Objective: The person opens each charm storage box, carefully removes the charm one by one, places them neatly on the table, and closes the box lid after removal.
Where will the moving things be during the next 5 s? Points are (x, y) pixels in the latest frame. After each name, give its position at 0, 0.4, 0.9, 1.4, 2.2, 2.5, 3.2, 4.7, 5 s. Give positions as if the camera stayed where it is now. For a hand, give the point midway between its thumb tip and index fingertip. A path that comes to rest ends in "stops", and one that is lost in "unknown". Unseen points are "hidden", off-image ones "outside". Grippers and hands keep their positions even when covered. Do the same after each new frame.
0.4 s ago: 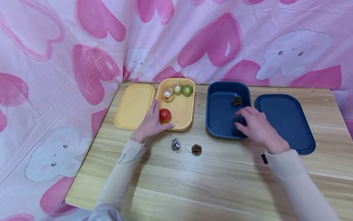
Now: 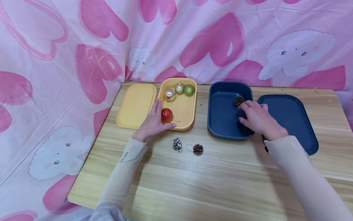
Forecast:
dark brown pine cone: (239, 101) (239, 101) (237, 101) (236, 102) (236, 105) (236, 108) (236, 109) (234, 108) (233, 106)
right hand: (241, 114) (240, 109) (240, 104) (238, 104) (238, 105) (238, 107) (237, 110) (235, 108) (234, 106)

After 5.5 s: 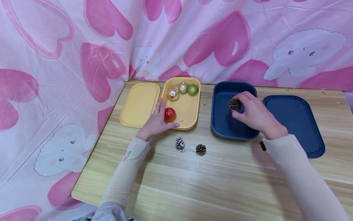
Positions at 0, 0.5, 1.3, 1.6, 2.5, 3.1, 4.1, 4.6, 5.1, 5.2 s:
dark brown pine cone: (234, 105) (231, 108) (223, 118) (221, 121) (220, 133) (219, 148) (224, 152) stops
right hand: (235, 106) (231, 109) (222, 119) (220, 123) (219, 135) (219, 150) (224, 155) stops

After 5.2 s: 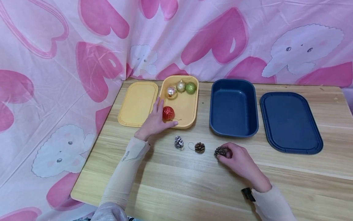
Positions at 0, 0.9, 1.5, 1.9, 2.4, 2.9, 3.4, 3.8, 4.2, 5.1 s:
right hand: (221, 153) (222, 151) (221, 152) (223, 152) (227, 150) (241, 141) (262, 128) (259, 127) stops

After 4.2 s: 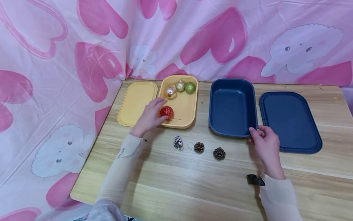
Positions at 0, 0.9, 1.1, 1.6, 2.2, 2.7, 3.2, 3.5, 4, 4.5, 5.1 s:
red ball ornament: (167, 113) (169, 114) (169, 114) (169, 115) (171, 115) (172, 113) (171, 111) (169, 110) (166, 112) (169, 117) (166, 123)
left hand: (167, 108) (170, 114) (170, 113) (172, 116) (175, 116) (176, 113) (175, 109) (173, 109) (171, 110) (171, 117) (168, 122)

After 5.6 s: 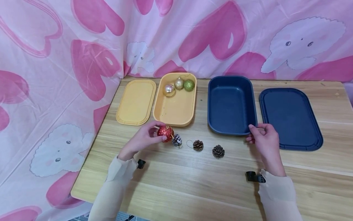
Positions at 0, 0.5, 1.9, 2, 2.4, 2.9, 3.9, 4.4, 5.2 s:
red ball ornament: (165, 134) (166, 144) (172, 159) (172, 159) (171, 159) (173, 153) stops
left hand: (166, 133) (167, 143) (171, 157) (172, 157) (171, 157) (169, 154) (167, 150) (163, 144) (161, 104)

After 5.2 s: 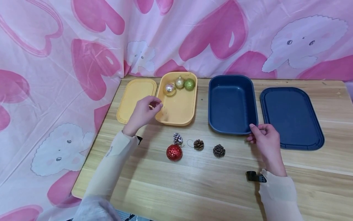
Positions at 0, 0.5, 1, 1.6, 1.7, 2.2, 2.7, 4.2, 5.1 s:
shiny gold ball ornament: (170, 90) (170, 90) (170, 90) (171, 90) (171, 90) (174, 93) (175, 95) (175, 103) (176, 102)
left hand: (161, 104) (165, 94) (171, 91) (173, 91) (174, 91) (176, 94) (178, 95) (174, 103) (179, 103)

